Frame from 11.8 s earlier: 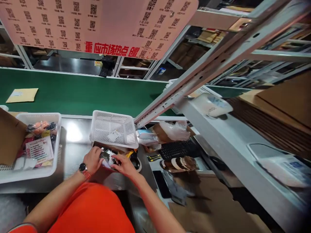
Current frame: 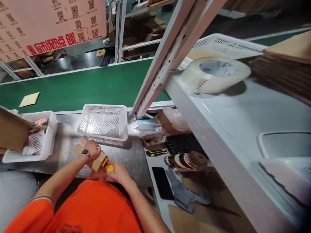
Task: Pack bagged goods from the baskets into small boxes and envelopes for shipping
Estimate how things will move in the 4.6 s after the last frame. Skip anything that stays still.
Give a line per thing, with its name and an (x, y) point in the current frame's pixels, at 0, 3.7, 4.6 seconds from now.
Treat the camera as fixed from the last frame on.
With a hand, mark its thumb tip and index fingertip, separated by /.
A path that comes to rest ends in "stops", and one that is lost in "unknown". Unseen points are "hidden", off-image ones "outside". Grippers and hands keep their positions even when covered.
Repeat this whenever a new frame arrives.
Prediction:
small brown cardboard box: (91, 155) (94, 148) (94, 148)
white shipping label: hidden (114, 189) (152, 228)
left hand: (100, 146)/(97, 148) (112, 202)/(104, 194) outside

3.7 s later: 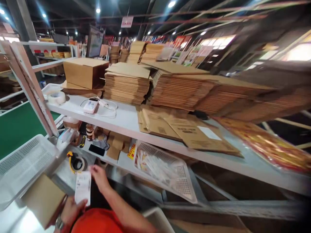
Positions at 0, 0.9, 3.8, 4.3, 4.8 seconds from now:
white shipping label: (83, 188) (106, 171) (52, 199) (42, 199) (49, 197)
left hand: (89, 196)/(85, 206) (115, 176)/(112, 182) (66, 220)/(72, 227) (42, 213)/(46, 210) (47, 194)/(41, 187)
right hand: (87, 168)/(88, 171) (119, 178)/(115, 182) (55, 205)/(63, 201) (50, 203)/(54, 204) (58, 202)/(60, 193)

